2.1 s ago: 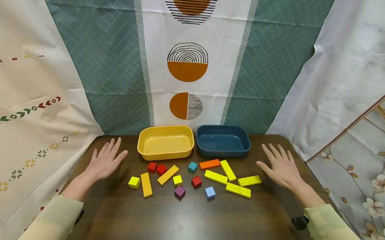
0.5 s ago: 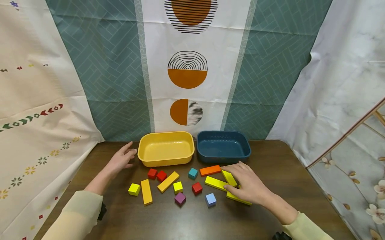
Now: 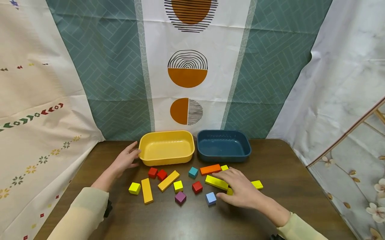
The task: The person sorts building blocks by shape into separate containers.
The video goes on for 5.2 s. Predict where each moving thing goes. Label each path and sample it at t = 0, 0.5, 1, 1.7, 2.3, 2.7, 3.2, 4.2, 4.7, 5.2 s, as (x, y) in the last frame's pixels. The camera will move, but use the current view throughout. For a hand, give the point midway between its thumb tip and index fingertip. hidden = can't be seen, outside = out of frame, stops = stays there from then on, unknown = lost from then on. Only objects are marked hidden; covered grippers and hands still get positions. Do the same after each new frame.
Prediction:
light blue cube: (211, 199) (211, 199) (211, 199) (211, 198) (211, 198) (211, 198) (213, 182) (202, 147) (191, 142) (186, 151)
right hand: (213, 185) (208, 196) (209, 199) (210, 198) (210, 199) (209, 199) (212, 182) (201, 148) (189, 142) (186, 140)

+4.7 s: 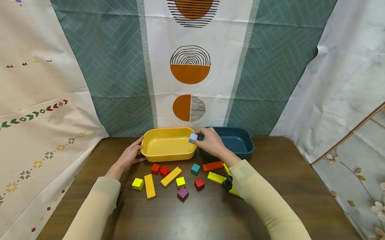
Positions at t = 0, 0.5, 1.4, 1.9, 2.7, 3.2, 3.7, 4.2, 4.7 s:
light blue cube: (193, 139) (188, 148) (179, 148) stops
right hand: (192, 139) (188, 137) (201, 156) (201, 170) (201, 178) (200, 182) (199, 183) stops

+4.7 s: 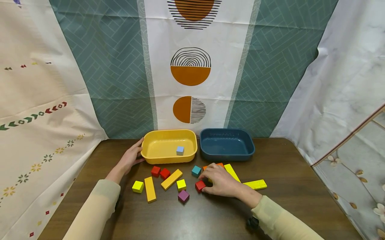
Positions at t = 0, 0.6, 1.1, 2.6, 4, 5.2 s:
red cube: (200, 186) (200, 186) (202, 177) (196, 144) (187, 152) (187, 152)
right hand: (198, 186) (198, 186) (200, 177) (194, 145) (187, 141) (188, 155)

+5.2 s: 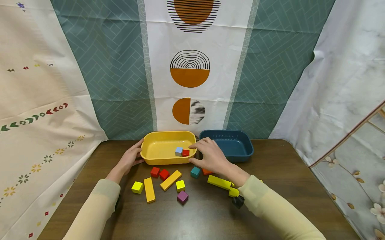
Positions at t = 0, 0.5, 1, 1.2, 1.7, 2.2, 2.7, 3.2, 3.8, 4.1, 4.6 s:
purple cube: (182, 197) (182, 197) (182, 197) (182, 197) (182, 197) (182, 197) (182, 196) (183, 196) (184, 197) (185, 196) (190, 190)
right hand: (188, 156) (186, 163) (186, 171) (186, 176) (185, 187) (183, 198) (182, 199) (184, 197) (184, 197) (185, 197) (189, 192)

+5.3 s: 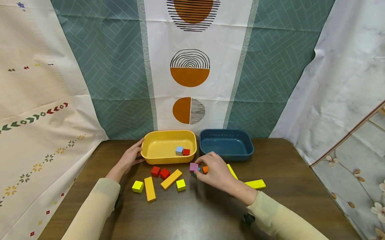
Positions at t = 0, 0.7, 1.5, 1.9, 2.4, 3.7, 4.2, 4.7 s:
purple cube: (194, 168) (195, 146) (192, 136) (190, 137) (188, 138) (187, 144) stops
right hand: (194, 169) (195, 147) (191, 138) (189, 138) (187, 138) (188, 140) (191, 145) (191, 151)

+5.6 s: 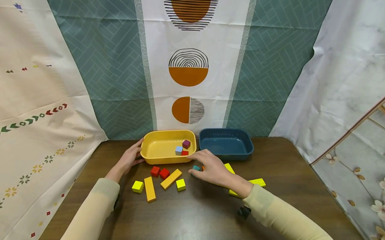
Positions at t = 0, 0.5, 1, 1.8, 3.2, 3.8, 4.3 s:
yellow cube: (180, 185) (180, 185) (180, 185) (180, 185) (180, 184) (181, 173) (182, 164)
right hand: (186, 166) (184, 175) (183, 180) (179, 184) (179, 183) (180, 173) (182, 165)

